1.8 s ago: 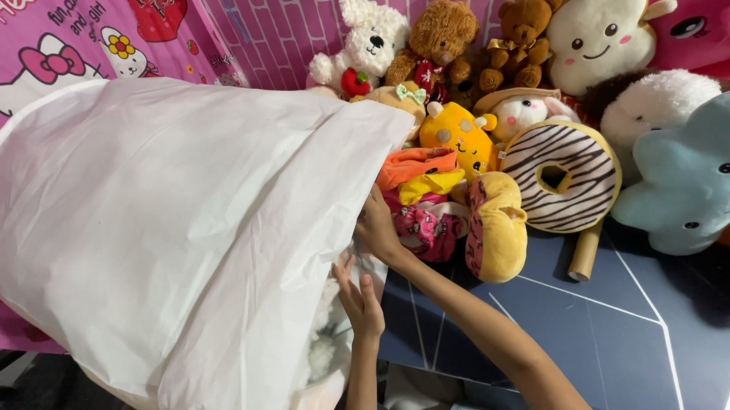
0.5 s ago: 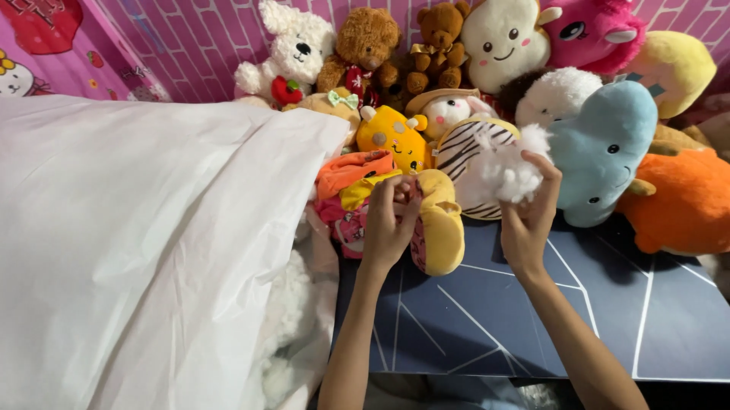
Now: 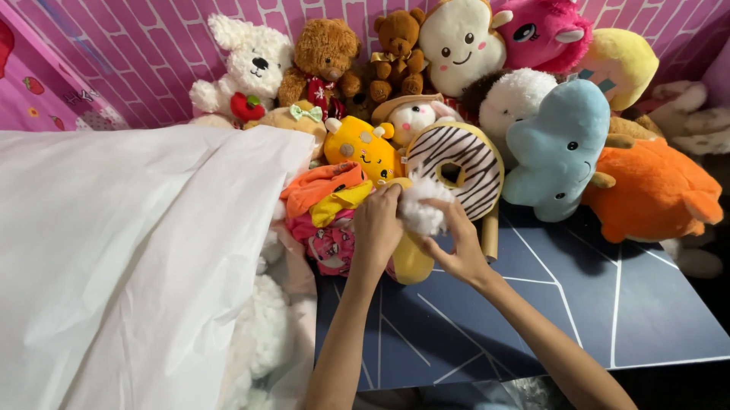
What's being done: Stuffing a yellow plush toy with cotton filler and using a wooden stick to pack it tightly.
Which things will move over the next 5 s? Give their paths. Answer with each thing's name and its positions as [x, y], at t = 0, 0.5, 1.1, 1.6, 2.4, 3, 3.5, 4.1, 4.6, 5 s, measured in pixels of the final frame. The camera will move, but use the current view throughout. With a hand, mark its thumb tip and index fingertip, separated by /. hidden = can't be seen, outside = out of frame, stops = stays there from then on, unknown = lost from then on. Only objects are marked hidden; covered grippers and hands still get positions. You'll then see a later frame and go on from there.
clump of white cotton filler: [425, 205] [410, 220] [413, 219] [413, 228] [398, 231] [399, 217] [404, 229] [398, 226] [402, 222] [407, 235]
left hand: [395, 212]/[399, 201] [392, 203]/[377, 178] [400, 215]/[370, 178] [394, 228]/[379, 186] [387, 227]/[360, 186] [398, 227]/[378, 184] [381, 234]/[384, 188] [381, 239]/[389, 188] [385, 220]/[385, 185] [393, 234]/[391, 186]
right hand: [423, 234]/[422, 203] [420, 238]/[411, 221] [422, 227]/[416, 220] [429, 234]/[416, 203] [413, 229]/[399, 219] [409, 220]/[406, 202] [423, 223]/[420, 201] [412, 232]/[408, 209] [419, 224]/[411, 205] [416, 232]/[416, 214]

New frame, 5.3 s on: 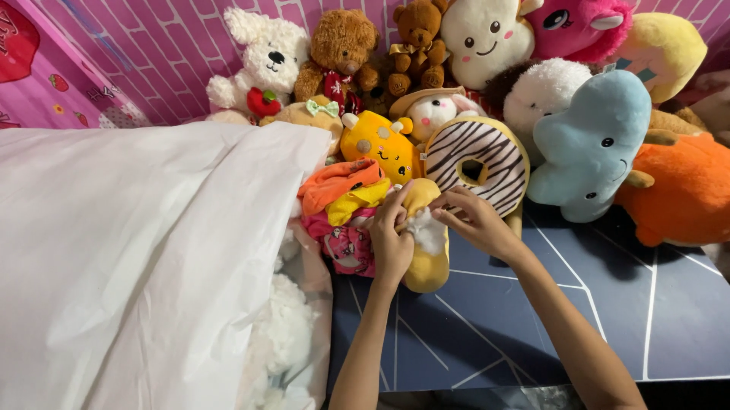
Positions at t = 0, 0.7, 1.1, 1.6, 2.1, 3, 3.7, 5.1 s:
yellow donut plush toy: [425, 251] [427, 253] [425, 252] [426, 251] [429, 251] [434, 255] [437, 240] [432, 235]
left hand: [400, 232]/[410, 183] [410, 228]/[418, 183] [409, 227]/[402, 178] [402, 228]/[403, 187] [414, 231]/[414, 182] [427, 237]/[421, 186] [428, 239]/[412, 190] [429, 230]/[418, 185]
right hand: [433, 213]/[430, 211] [434, 221]/[425, 207] [431, 224]/[427, 206] [423, 224]/[425, 209] [433, 216]/[434, 211] [429, 217]/[427, 208] [429, 224]/[435, 198] [445, 210]/[433, 186]

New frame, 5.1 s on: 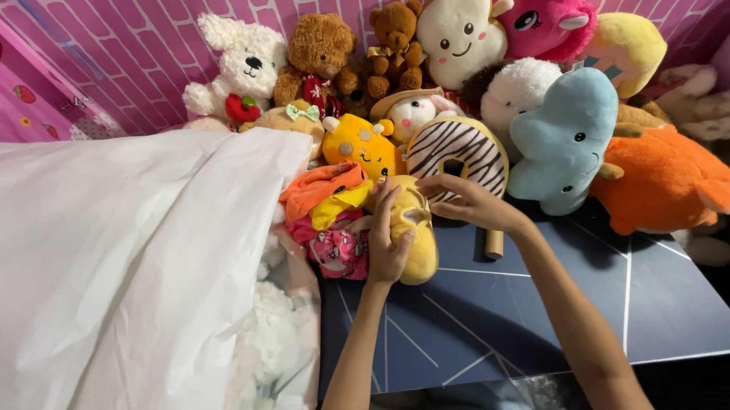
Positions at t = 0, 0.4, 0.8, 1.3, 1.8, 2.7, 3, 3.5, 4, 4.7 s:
yellow donut plush toy: [414, 233] [414, 232] [414, 232] [413, 233] [410, 225] [405, 208] [407, 218] [408, 210] [409, 228] [407, 218]
wooden stick: [495, 237] [495, 237] [532, 211] [472, 225] [446, 251] [425, 236] [427, 254] [433, 240] [444, 246] [433, 231]
left hand: [411, 228]/[398, 184] [413, 229]/[396, 183] [409, 227]/[398, 187] [403, 216]/[391, 216] [393, 210]/[394, 208] [394, 209]/[398, 212] [393, 209]/[397, 210] [402, 211]/[407, 218] [390, 206]/[394, 209] [398, 204]/[401, 208]
right hand: [426, 208]/[414, 185] [498, 246]/[473, 238] [574, 200]/[578, 225] [511, 236]/[517, 254] [463, 305]/[470, 306] [416, 247]/[419, 258] [425, 303]/[432, 307] [423, 244]/[425, 252] [461, 283]/[457, 291] [428, 234]/[427, 244]

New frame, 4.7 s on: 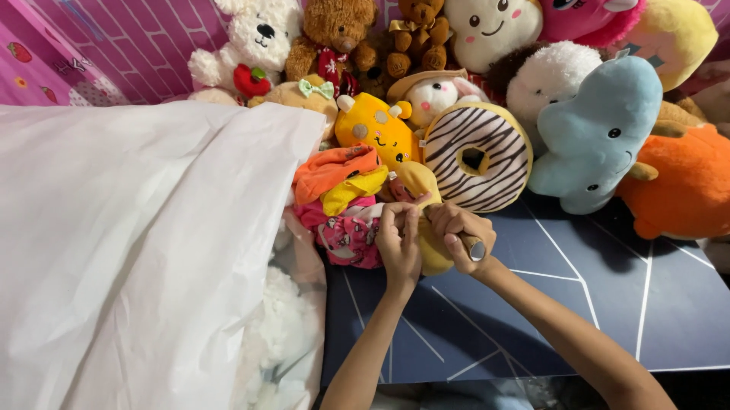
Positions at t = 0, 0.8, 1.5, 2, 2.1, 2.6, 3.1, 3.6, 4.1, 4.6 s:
yellow donut plush toy: [424, 214] [422, 202] [429, 212] [434, 203] [434, 207] [429, 201] [434, 212] [436, 201] [438, 221] [437, 221]
wooden stick: [456, 232] [443, 247] [463, 261] [457, 261] [457, 255] [448, 251] [466, 257] [449, 253] [488, 267] [481, 261]
left hand: [416, 199]/[418, 202] [404, 203]/[408, 209] [430, 221]/[426, 199] [433, 194]/[432, 194] [429, 200]/[431, 198] [429, 210]/[432, 205] [427, 203]/[437, 191] [434, 211]/[439, 203] [439, 219]/[410, 176] [430, 211]/[412, 176]
right hand: [449, 234]/[445, 244] [426, 244]/[428, 253] [451, 304]/[461, 309] [442, 305]/[457, 310] [441, 297]/[446, 300] [431, 251]/[435, 258] [463, 301]/[468, 302] [432, 250]/[438, 258] [494, 306]/[478, 276] [494, 302]/[482, 275]

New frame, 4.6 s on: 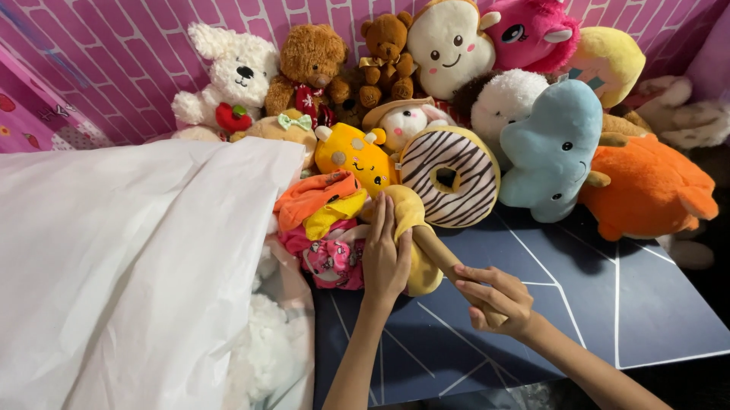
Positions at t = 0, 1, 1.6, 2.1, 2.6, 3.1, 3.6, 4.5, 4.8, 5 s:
yellow donut plush toy: [413, 237] [405, 231] [402, 230] [402, 229] [403, 235] [404, 235] [397, 233] stops
wooden stick: [455, 271] [435, 253] [428, 256] [435, 247] [534, 248] [503, 240] [509, 244] stops
left hand: [406, 228]/[387, 197] [399, 228]/[400, 203] [394, 226]/[394, 209] [395, 223]/[394, 206] [389, 212]/[392, 193] [392, 218]/[391, 195] [342, 277]/[346, 230] outside/[254, 394] [263, 380]/[240, 354] [254, 373]/[253, 346]
right hand: [470, 308]/[458, 284] [423, 258]/[416, 247] [413, 256]/[414, 255] [421, 245]/[417, 245] [535, 256]/[534, 251] [490, 281]/[492, 247] [496, 258]/[478, 243] [318, 352]/[293, 325] [249, 348]/[227, 317] [273, 320]/[270, 314]

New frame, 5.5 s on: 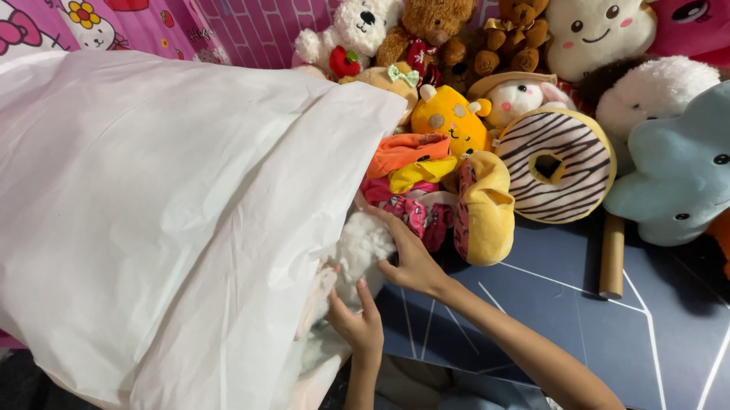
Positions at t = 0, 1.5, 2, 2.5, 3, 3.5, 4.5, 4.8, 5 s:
yellow donut plush toy: [485, 210] [485, 210] [485, 210] [492, 225] [490, 230] [500, 224] [488, 228] stops
clump of white cotton filler: [365, 243] [452, 176] [557, 166] [518, 205] [508, 210] [520, 199] [499, 207] [501, 201] [502, 197]
left hand: [359, 282]/[333, 277] [376, 263]/[346, 244] [442, 256]/[441, 239] [490, 207]/[486, 191] [480, 204]/[490, 187] [512, 207]/[509, 196] [481, 208]/[482, 192] [495, 206]/[491, 194] [494, 209]/[491, 193]
right hand: [381, 262]/[370, 208] [453, 185]/[472, 176] [559, 176]/[574, 156] [516, 222]/[523, 215] [497, 221]/[505, 206] [521, 206]/[529, 186] [511, 216]/[508, 197] [510, 214]/[508, 185] [513, 203]/[514, 188]

